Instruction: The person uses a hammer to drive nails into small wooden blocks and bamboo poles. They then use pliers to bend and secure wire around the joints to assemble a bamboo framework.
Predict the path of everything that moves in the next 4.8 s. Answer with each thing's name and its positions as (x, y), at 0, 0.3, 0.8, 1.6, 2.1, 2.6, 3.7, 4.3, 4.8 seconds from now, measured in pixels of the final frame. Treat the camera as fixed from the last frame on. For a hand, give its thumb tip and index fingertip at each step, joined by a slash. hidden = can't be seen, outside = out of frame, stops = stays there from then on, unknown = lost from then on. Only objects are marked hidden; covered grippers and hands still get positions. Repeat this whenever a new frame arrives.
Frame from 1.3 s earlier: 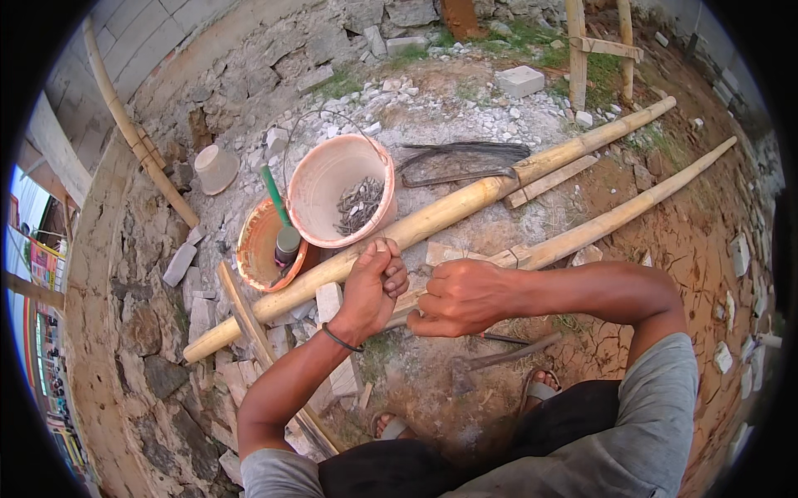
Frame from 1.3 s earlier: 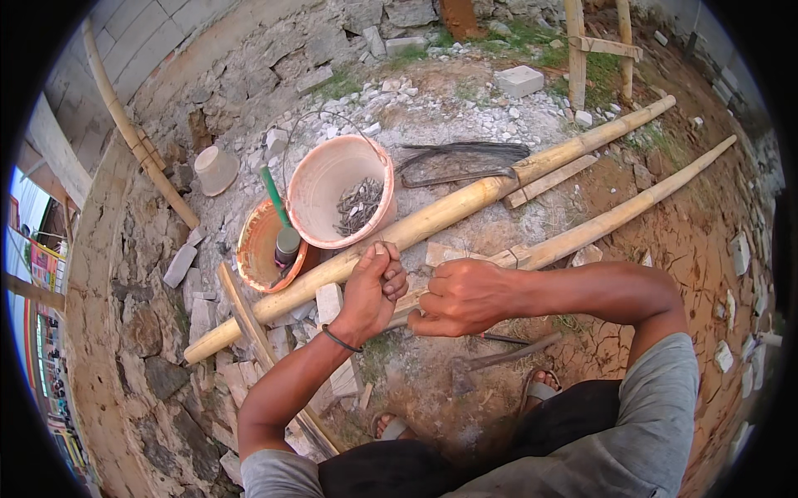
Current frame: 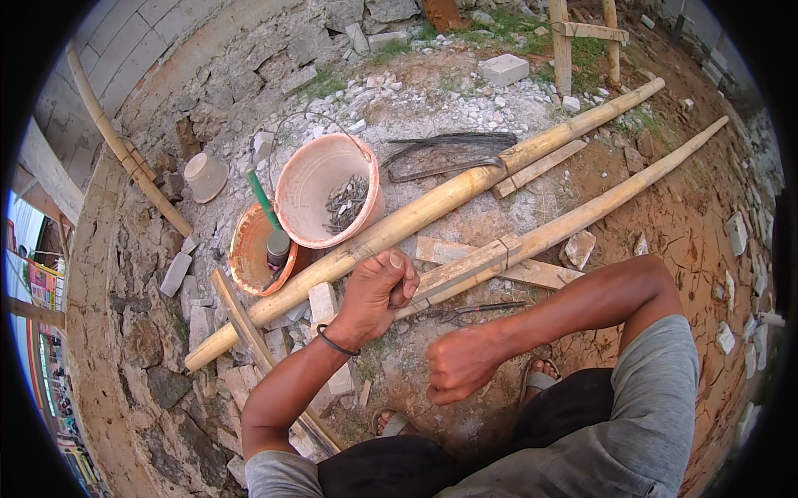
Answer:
thin piece of tie wire: (415, 317) (413, 312) (402, 268) (406, 255) (368, 249) (339, 273) (379, 352) (408, 355) (386, 325)
left hand: (395, 253)/(410, 271) (391, 250)/(411, 256) (377, 242)/(388, 244) (380, 236)/(402, 246) (314, 187)/(336, 214) (240, 211)/(259, 234) (292, 290)/(307, 310) (368, 340)/(367, 346) (345, 281)/(338, 285)
right hand: (454, 388)/(446, 379) (445, 380)/(443, 369) (409, 280)/(412, 287) (413, 267)/(418, 267) (375, 277)/(375, 282) (386, 294)/(387, 307) (430, 371)/(427, 371) (456, 360)/(451, 366) (423, 337)/(420, 338)

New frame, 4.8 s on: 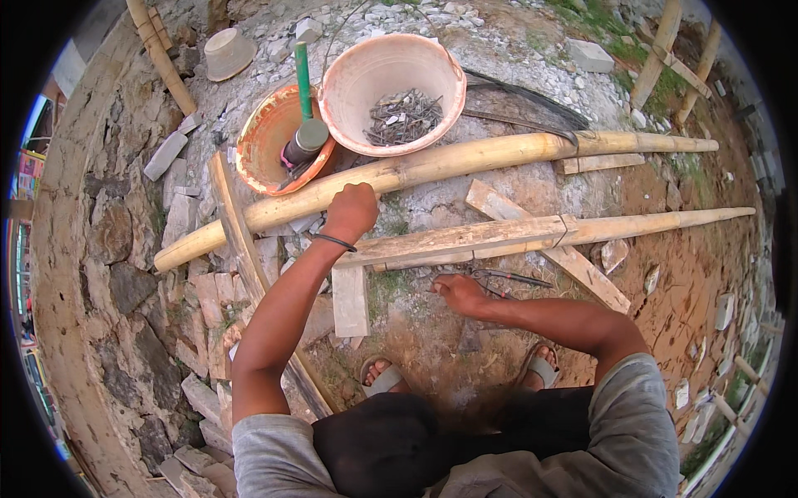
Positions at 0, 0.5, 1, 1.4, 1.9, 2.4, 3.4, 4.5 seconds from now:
thin piece of tie wire: (405, 264) (389, 245) (387, 266) (389, 268) (391, 260) (391, 246) (416, 260) (404, 244)
black-handled pliers: (495, 278) (495, 278) (495, 278) (495, 278) (495, 278) (495, 278) (495, 278) (505, 319)
left hand: (375, 201)/(364, 203) (383, 222)/(383, 215) (379, 234)/(382, 226) (382, 248)/(386, 240) (381, 265)/(391, 254) (385, 240)/(384, 239) (409, 252)/(412, 249) (475, 343)/(469, 341)
right hand: (439, 287)/(434, 287) (392, 272)/(392, 271) (392, 297)/(389, 285) (391, 299)/(392, 313) (385, 295)/(391, 305) (406, 210)/(402, 230) (384, 276)/(384, 286) (542, 322)/(532, 306)

